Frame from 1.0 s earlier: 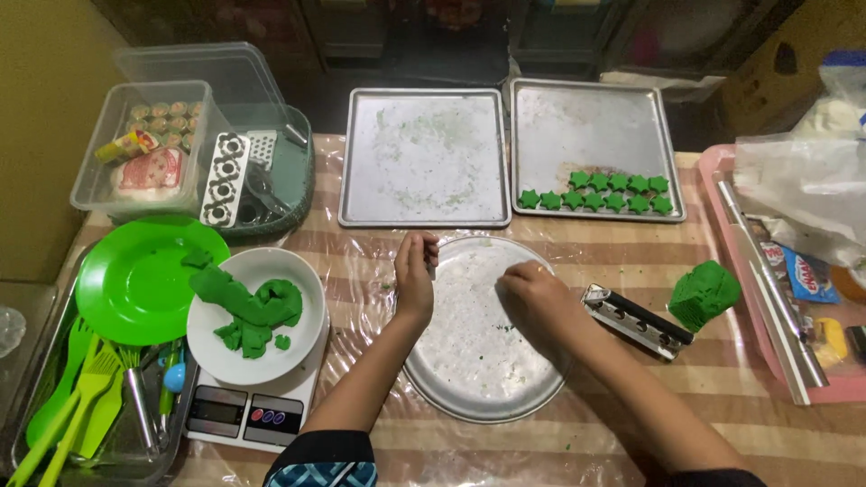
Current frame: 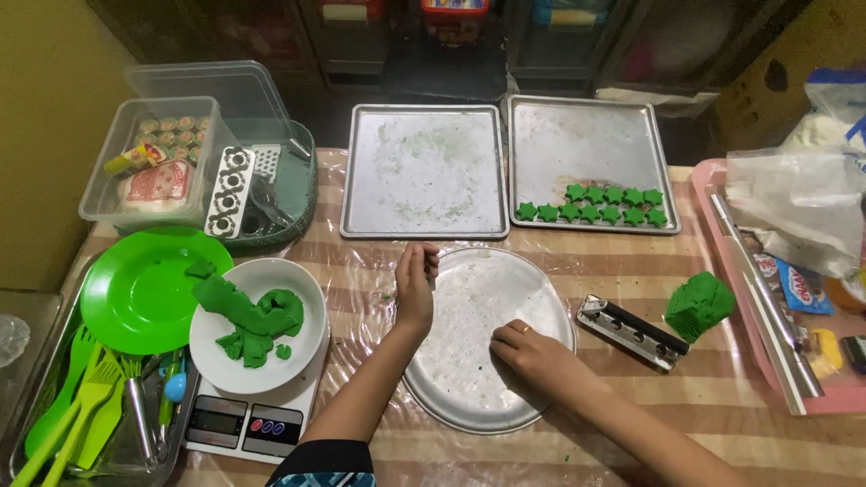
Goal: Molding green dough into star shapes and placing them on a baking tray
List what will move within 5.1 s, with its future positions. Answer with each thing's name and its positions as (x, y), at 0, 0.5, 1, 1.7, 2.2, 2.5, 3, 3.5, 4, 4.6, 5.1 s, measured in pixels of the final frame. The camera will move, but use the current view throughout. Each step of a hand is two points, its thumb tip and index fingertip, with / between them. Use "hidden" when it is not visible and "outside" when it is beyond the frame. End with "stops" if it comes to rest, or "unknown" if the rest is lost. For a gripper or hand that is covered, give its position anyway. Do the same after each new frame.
right hand: (500, 356)/(501, 357) (499, 347)/(500, 352) (495, 349)/(499, 358) (498, 348)/(499, 351) (493, 351)/(495, 350) (500, 357)/(493, 347) (502, 353)/(497, 351) (475, 377)/(483, 374) (475, 368)/(479, 371) (475, 368)/(475, 363) (481, 369)/(486, 370)

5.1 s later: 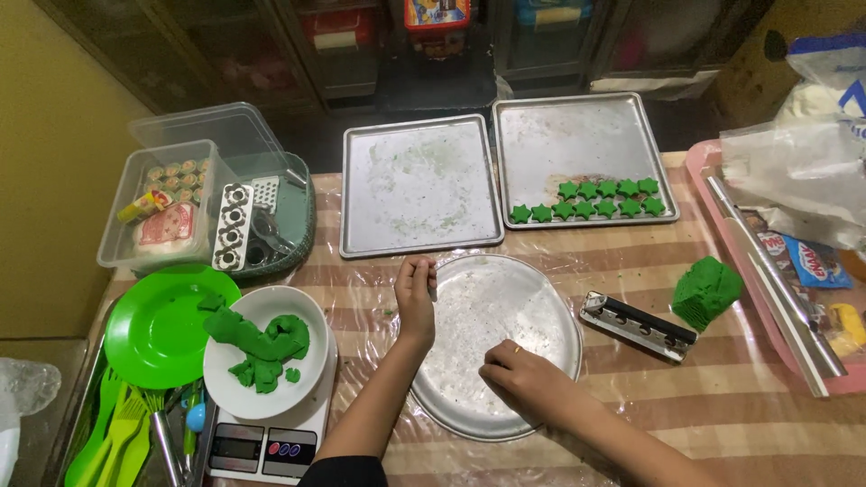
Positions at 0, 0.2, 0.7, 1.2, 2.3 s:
right hand: (486, 375)/(491, 376) (498, 364)/(506, 362) (531, 369)/(514, 359) (526, 366)/(521, 358) (521, 364)/(519, 362)

